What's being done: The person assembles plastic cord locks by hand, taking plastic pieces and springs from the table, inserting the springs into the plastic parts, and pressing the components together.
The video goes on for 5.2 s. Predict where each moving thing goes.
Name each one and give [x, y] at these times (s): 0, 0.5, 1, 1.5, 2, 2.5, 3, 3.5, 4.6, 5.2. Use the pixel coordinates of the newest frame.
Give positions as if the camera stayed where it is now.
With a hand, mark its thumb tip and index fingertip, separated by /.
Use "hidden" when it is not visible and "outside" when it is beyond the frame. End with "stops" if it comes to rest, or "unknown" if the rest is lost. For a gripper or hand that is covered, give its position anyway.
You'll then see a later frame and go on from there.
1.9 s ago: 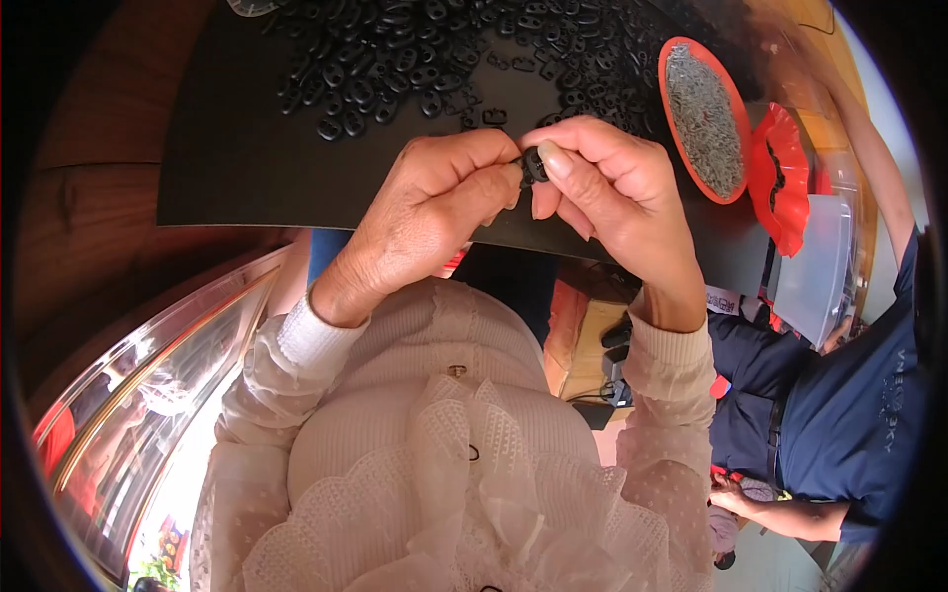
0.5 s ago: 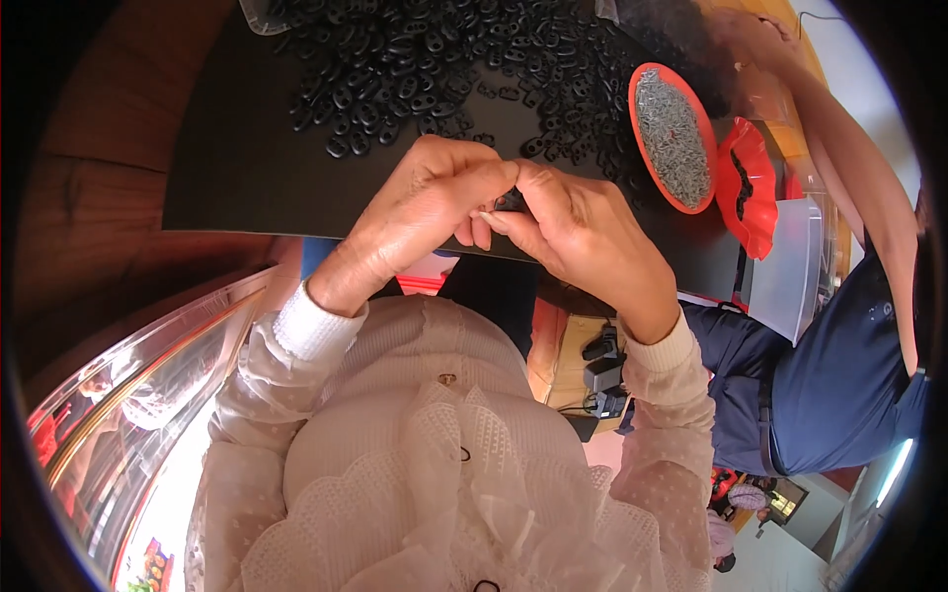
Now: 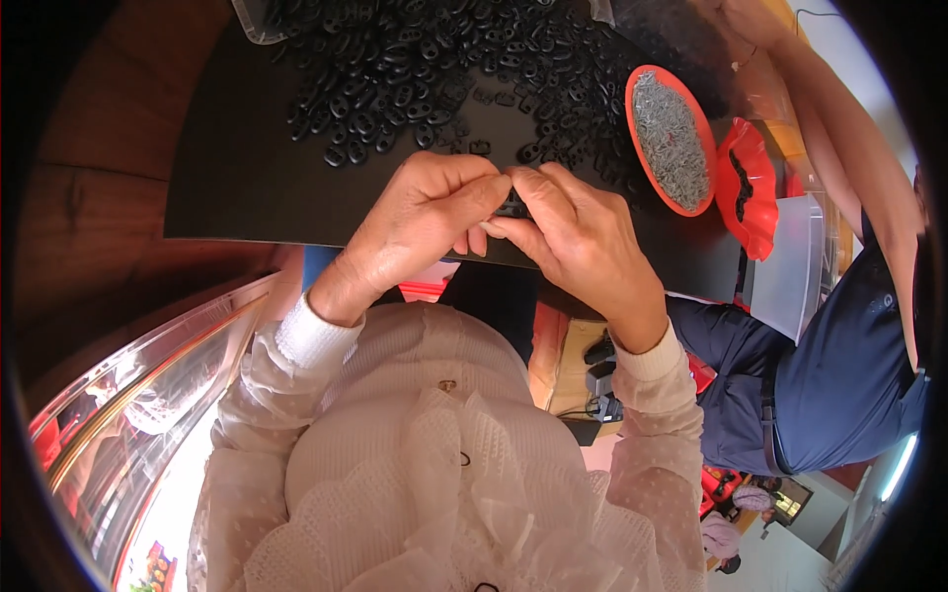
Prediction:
black oval cord lock body: [512, 206] [512, 211] [511, 217] [517, 200] [517, 204] [517, 224] [515, 222] [521, 219] hidden hidden
left hand: [505, 181]/[495, 219] [492, 195]/[483, 221] [491, 203]/[480, 229] [496, 193]/[490, 221] [496, 199]/[485, 226] [492, 214]/[470, 230] [500, 224]/[488, 231] [503, 212]/[486, 233] [491, 232]/[470, 242] [510, 244]/[486, 249]
right hand: [497, 226]/[518, 180] [503, 233]/[524, 192] [502, 248]/[520, 194] [510, 217]/[532, 236] [509, 229]/[537, 206] [504, 255]/[535, 212] [495, 241]/[540, 225] [515, 260]/[544, 208] [719, 198]/[717, 186] [562, 99]/[570, 73]

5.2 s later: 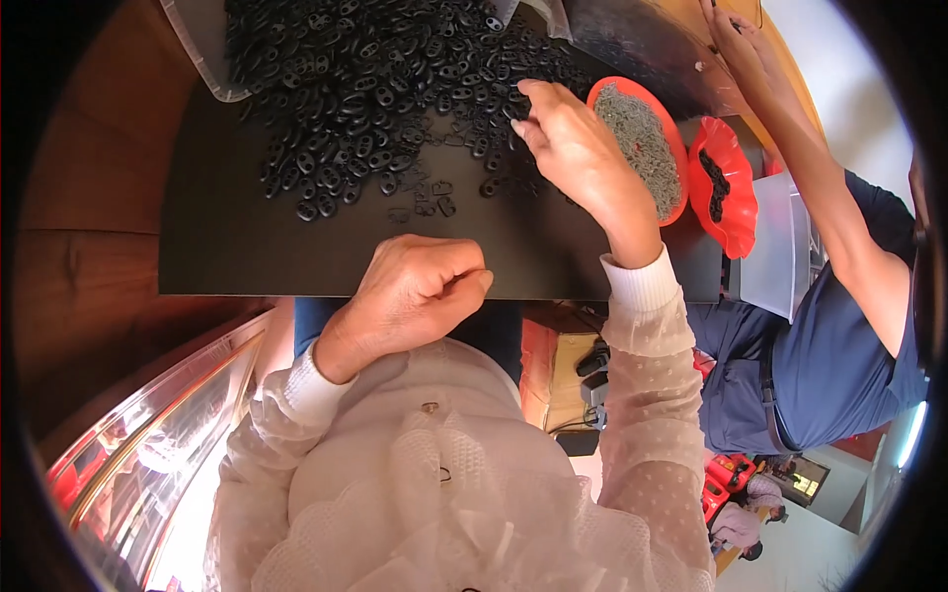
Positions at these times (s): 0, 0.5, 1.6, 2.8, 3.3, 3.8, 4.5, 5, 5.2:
black cord lock plunger: hidden hidden [452, 136] [465, 238] [465, 236] [459, 232] [463, 223] [466, 232] [467, 233]
small metal spring: hidden hidden hidden hidden hidden hidden [560, 172] [476, 228] [475, 229]
left hand: [477, 277]/[454, 284] [479, 280]/[450, 286] [475, 274]/[453, 284] [456, 247]/[466, 247] [454, 243]/[462, 248] [447, 239]/[459, 249] [454, 228]/[462, 246] stops
right hand: [520, 125]/[526, 97] [521, 104]/[515, 90] [477, 142]/[481, 137] [542, 174]/[546, 168] [627, 127]/[639, 133] [640, 130]/[640, 130] [568, 167]/[569, 174] [485, 222]/[496, 222] [484, 220]/[496, 224]

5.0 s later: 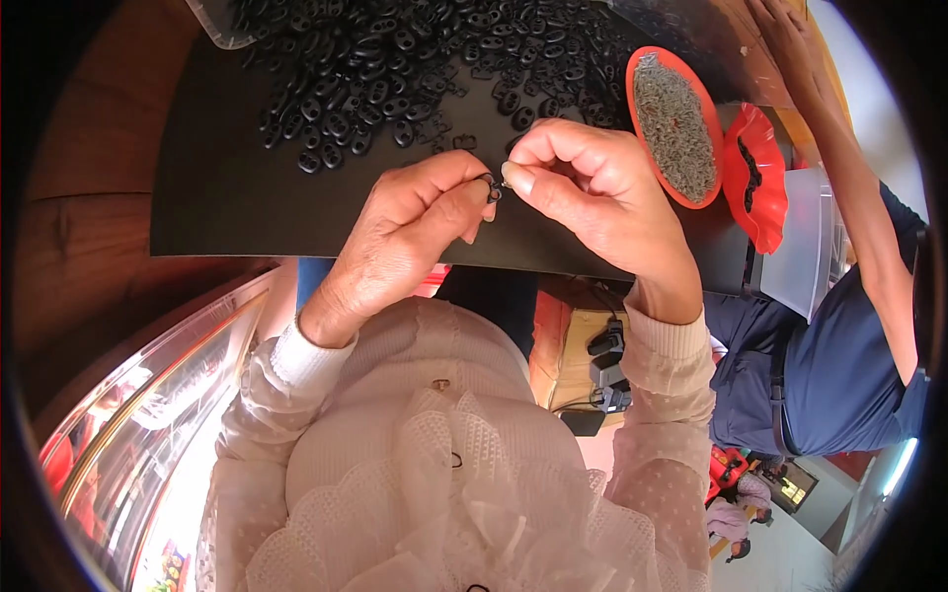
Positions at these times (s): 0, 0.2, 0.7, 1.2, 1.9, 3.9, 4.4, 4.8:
black cord lock plunger: [490, 188] [491, 189] [491, 190] [492, 210] [495, 209] [483, 193] stops
small metal spring: [502, 184] [501, 185] [491, 182] [494, 204] [509, 206] [493, 187] stops
left hand: [477, 186]/[484, 211] [481, 188]/[491, 209] [476, 185]/[479, 213] [480, 208]/[476, 229] [483, 208]/[483, 227] [464, 195]/[464, 219] stops
right hand: [513, 177]/[525, 179] [512, 176]/[525, 181] [505, 185]/[518, 189] [501, 205]/[509, 199] [547, 81]/[538, 80] [517, 153]/[519, 194] [519, 159]/[530, 193] [516, 161]/[538, 196]

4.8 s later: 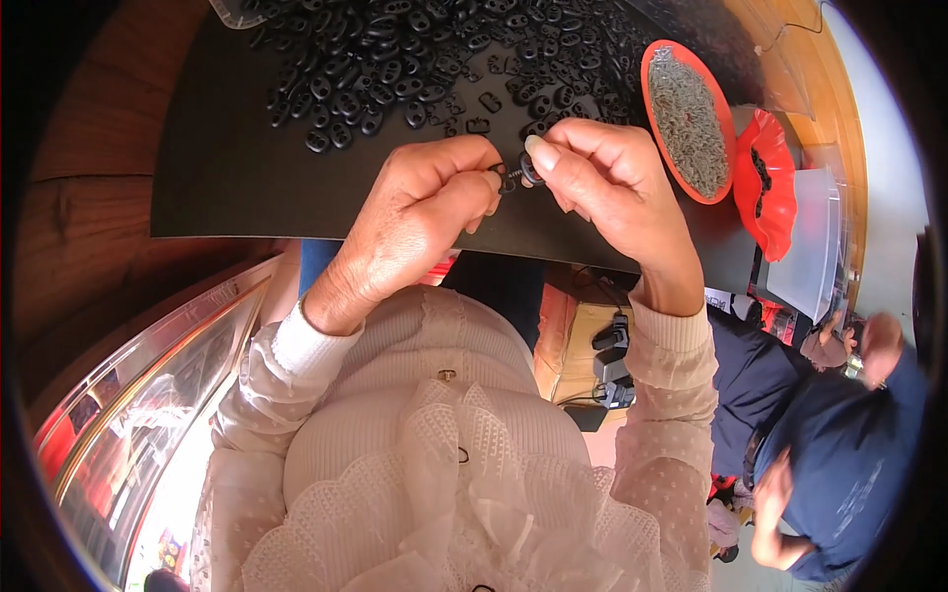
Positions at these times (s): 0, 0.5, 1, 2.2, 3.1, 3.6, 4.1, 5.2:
black oval cord lock body: [532, 167] [520, 171] [512, 165] [513, 193] [514, 219] [507, 215] [509, 210] hidden
left hand: [485, 182]/[482, 206] [494, 180]/[496, 207] [486, 164]/[488, 201] [493, 176]/[486, 206] [496, 205]/[474, 225] [491, 201]/[468, 224] [486, 200]/[469, 228] [504, 200]/[468, 226]
right hand: [531, 149]/[552, 186] [519, 156]/[550, 191] [488, 202]/[541, 178] [500, 213]/[534, 178] [494, 233]/[540, 214] [486, 231]/[539, 214] [500, 231]/[520, 192] [793, 178]/[783, 180]

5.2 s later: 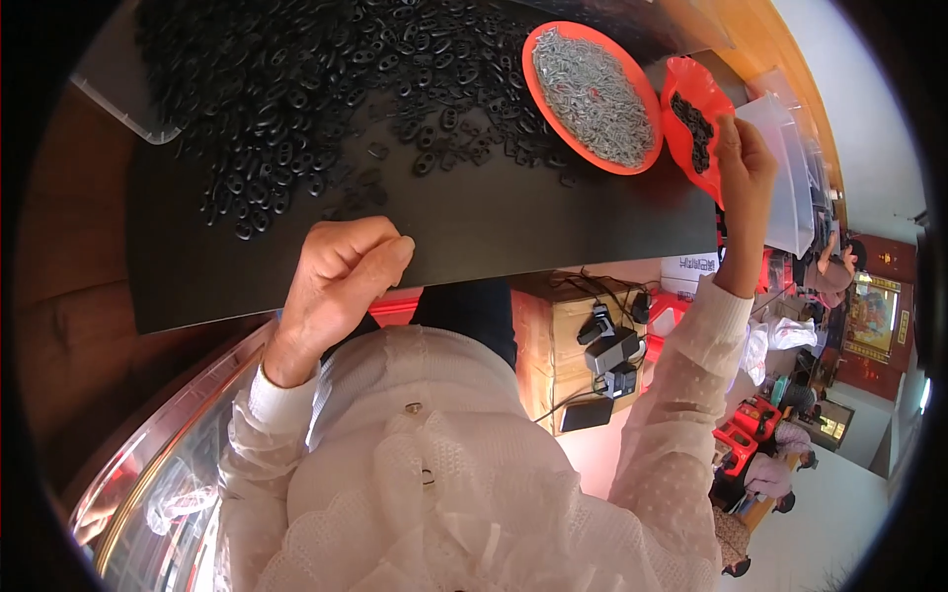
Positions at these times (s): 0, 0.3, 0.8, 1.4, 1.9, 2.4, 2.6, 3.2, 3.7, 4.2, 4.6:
black cord lock plunger: hidden hidden hidden hidden hidden hidden [403, 123] [414, 234] [395, 232] [405, 238] [403, 236]
left hand: [405, 242]/[381, 275] [411, 246]/[381, 278] [418, 250]/[379, 273] [415, 248]/[394, 271] [417, 250]/[392, 272] [416, 247]/[392, 272] [415, 243]/[392, 271] [402, 252]/[396, 253] stops
right hand: [724, 118]/[717, 123] [524, 95]/[516, 76] [429, 80]/[428, 71] [401, 95]/[410, 85] [429, 137]/[421, 130] [426, 129]/[425, 123] [434, 126]/[431, 120] [429, 244]/[437, 230] [408, 231]/[424, 220] [586, 71]/[588, 58] [588, 87]/[591, 83]

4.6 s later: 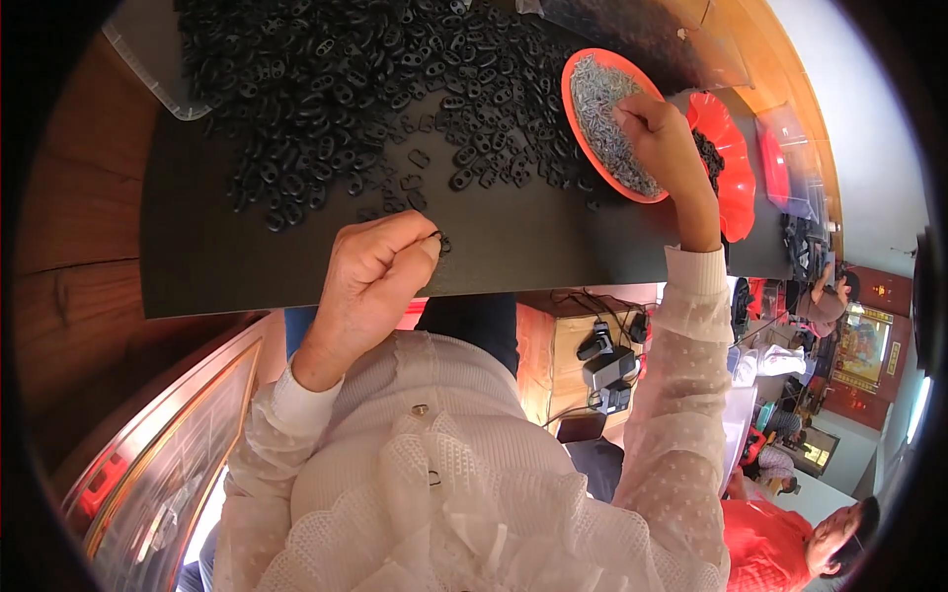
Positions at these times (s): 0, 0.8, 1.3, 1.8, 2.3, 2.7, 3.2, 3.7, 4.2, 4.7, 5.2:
black cord lock plunger: [441, 243] [439, 239] [440, 238] [442, 239] [433, 229] [436, 222] [430, 228] [433, 233] stops
small metal spring: hidden hidden hidden hidden hidden [436, 211] [438, 215] [441, 219] [443, 222] stops
left hand: [429, 245]/[426, 255] [425, 246]/[427, 254] [425, 244]/[432, 250] [426, 244]/[434, 250] [421, 238]/[433, 246] [422, 227]/[434, 246] [421, 226]/[428, 250] [423, 234]/[416, 253] [415, 237]/[426, 249] stops
right hand: [618, 115]/[620, 111] [624, 124]/[624, 119] [621, 122]/[623, 108] [633, 123]/[627, 118] [613, 128]/[611, 133] [438, 197]/[447, 205] [430, 208]/[448, 219] [433, 223]/[452, 236] [474, 94]/[475, 86] [467, 84]/[465, 82] [441, 89]/[459, 81]

